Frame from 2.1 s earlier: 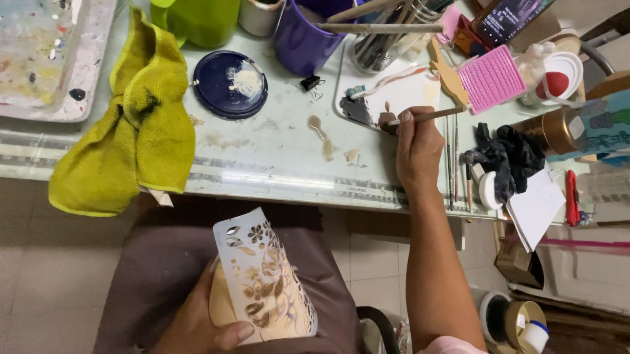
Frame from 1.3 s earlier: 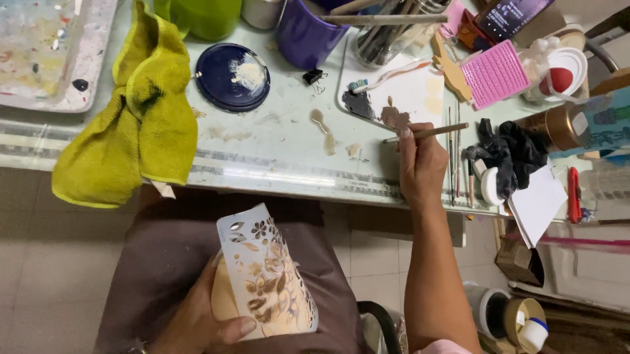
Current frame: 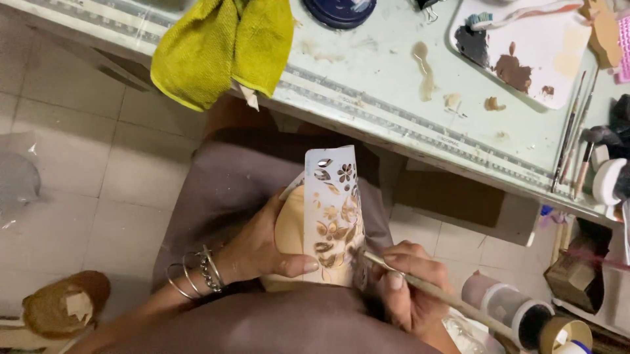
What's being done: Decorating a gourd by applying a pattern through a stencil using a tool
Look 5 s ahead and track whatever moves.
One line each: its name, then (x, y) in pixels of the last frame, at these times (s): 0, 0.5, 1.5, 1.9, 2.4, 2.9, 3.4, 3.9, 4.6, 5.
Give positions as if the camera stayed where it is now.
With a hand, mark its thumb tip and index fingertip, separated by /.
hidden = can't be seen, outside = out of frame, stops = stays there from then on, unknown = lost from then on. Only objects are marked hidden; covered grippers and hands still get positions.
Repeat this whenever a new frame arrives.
wooden-handled stencil brush: (433, 290) (424, 287) (609, 88) (573, 58) (556, 102) (551, 99) (434, 280) (417, 292) (413, 278) (413, 288)
right hand: (394, 275)/(394, 264) (384, 271)/(384, 257) (570, 82)/(561, 88) (543, 63)/(540, 67) (524, 103)/(518, 104) (525, 99)/(517, 101) (395, 265)/(395, 259) (376, 269)/(372, 262) (376, 266)/(375, 252) (375, 271)/(373, 260)

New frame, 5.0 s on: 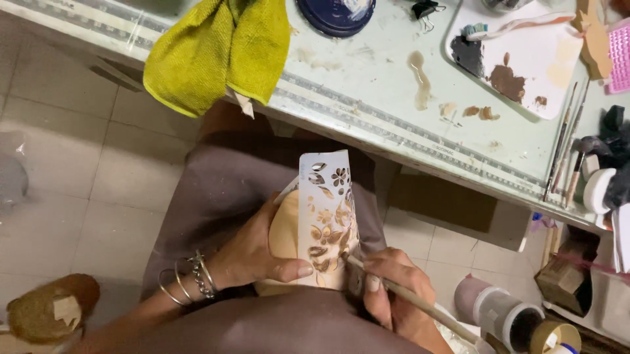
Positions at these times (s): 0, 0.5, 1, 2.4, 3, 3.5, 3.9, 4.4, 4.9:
wooden-handled stencil brush: (409, 297) (415, 291) (419, 291) (418, 305) (411, 319) (410, 312) (401, 319) (390, 323) (389, 320)
right hand: (372, 279)/(370, 267) (380, 275)/(383, 261) (384, 278)/(383, 265) (380, 290)/(380, 277) (369, 297)/(368, 285) (370, 293)/(369, 277) (362, 297)/(360, 283) (350, 303)/(348, 291) (357, 303)/(350, 289)

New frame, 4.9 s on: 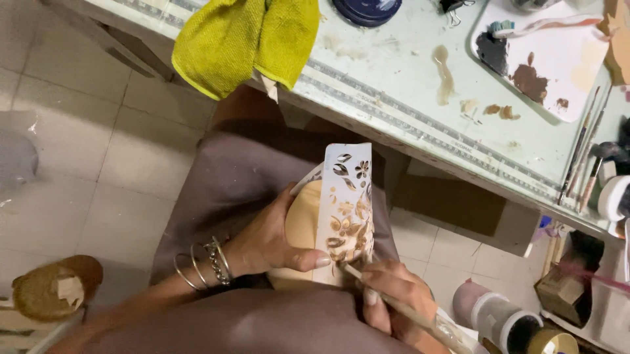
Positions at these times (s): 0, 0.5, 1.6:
wooden-handled stencil brush: (404, 310) (433, 296) (429, 291)
right hand: (372, 293)/(365, 279) (392, 277)/(394, 272) (392, 278)/(391, 264)

